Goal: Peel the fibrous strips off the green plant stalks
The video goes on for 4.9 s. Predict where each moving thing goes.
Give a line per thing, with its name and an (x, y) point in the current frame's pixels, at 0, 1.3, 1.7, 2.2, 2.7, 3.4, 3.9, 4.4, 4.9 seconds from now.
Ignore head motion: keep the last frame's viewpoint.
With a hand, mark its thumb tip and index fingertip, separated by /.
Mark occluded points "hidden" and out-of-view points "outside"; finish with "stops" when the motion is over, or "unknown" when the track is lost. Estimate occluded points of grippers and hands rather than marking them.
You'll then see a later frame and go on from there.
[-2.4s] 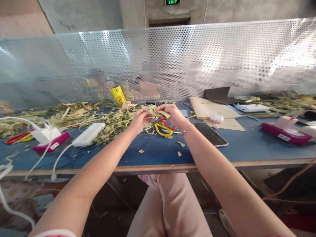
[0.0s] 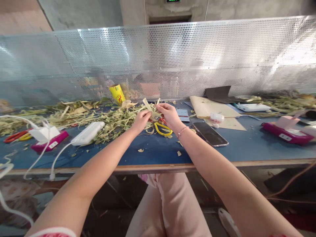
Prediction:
left hand: (154, 112)/(152, 118) (151, 113)/(148, 112) (152, 114)/(150, 113) (152, 109)/(148, 112) (150, 108)/(147, 113) (151, 109)/(148, 114) (150, 110)/(147, 114) (144, 105)/(142, 109) (142, 105)/(142, 108)
right hand: (155, 105)/(156, 107) (154, 109)/(157, 109) (153, 110)/(157, 108) (152, 109)/(158, 108) (155, 105)/(158, 108) (156, 107)/(159, 112) (155, 109)/(159, 113) (150, 110)/(151, 114) (152, 107)/(155, 111)

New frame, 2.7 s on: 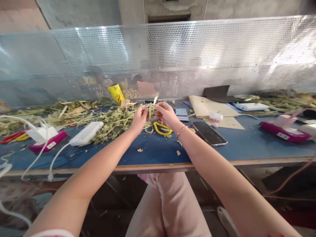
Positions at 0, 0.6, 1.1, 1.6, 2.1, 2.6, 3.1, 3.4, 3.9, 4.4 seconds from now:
left hand: (149, 107)/(147, 112) (150, 108)/(148, 113) (149, 109)/(146, 114) (143, 105)/(141, 109) (141, 105)/(141, 108) unknown
right hand: (154, 104)/(158, 107) (156, 106)/(158, 112) (155, 108)/(158, 113) (149, 110)/(151, 113) (152, 107)/(155, 110) (156, 102)/(158, 107) (156, 103)/(158, 108) (155, 105)/(157, 109) (157, 104)/(159, 108) (154, 110)/(157, 114)

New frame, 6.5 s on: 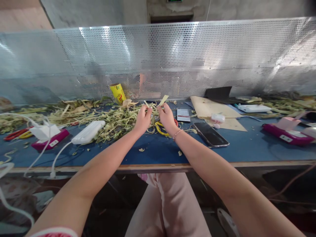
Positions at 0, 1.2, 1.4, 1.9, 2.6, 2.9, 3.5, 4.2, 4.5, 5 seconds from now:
left hand: (153, 107)/(148, 112) (143, 103)/(143, 107) (141, 102)/(141, 108) (147, 107)/(143, 108) (154, 109)/(153, 111) (158, 115)/(155, 117) (151, 109)/(149, 112) (152, 111)/(150, 114) (153, 112)/(150, 114) (154, 113)/(152, 114)
right hand: (158, 107)/(159, 110) (156, 106)/(159, 108) (153, 107)/(157, 109) (160, 106)/(163, 108) (158, 108)/(163, 110) (158, 108)/(162, 110) (157, 116)/(150, 113) (153, 112)/(151, 114) (154, 111)/(153, 111) (156, 108)/(157, 111)

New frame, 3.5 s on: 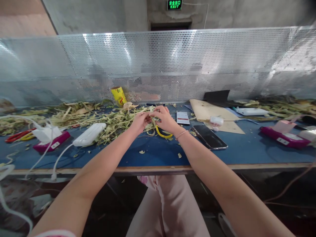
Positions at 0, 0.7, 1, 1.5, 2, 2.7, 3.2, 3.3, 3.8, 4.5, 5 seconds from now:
left hand: (151, 112)/(149, 115) (153, 114)/(150, 117) (153, 115)/(150, 117) (154, 116)/(152, 117) (153, 114)/(151, 115) (154, 118)/(152, 120) (155, 115)/(154, 120) (153, 113)/(153, 119) (155, 115)/(153, 121) stops
right hand: (157, 119)/(150, 116) (153, 115)/(151, 117) (154, 114)/(153, 114) (156, 111)/(157, 114) (159, 112)/(156, 114) (156, 114)/(156, 111) (156, 116)/(153, 114) (155, 116)/(153, 114) (158, 110)/(156, 112) (153, 111)/(157, 119) (154, 109)/(159, 121)

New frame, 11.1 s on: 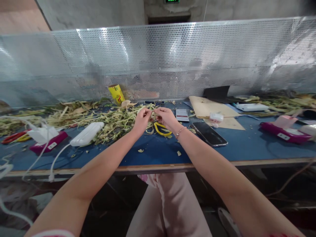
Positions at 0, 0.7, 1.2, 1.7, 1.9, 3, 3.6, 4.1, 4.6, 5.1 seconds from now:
right hand: (151, 109)/(154, 112) (156, 105)/(156, 108) (157, 104)/(156, 106) (160, 103)/(158, 104) (162, 102)/(160, 104) (165, 100)/(164, 103) (164, 104)/(163, 108) (162, 104)/(162, 109) (169, 102)/(167, 106) (156, 118)/(153, 113)

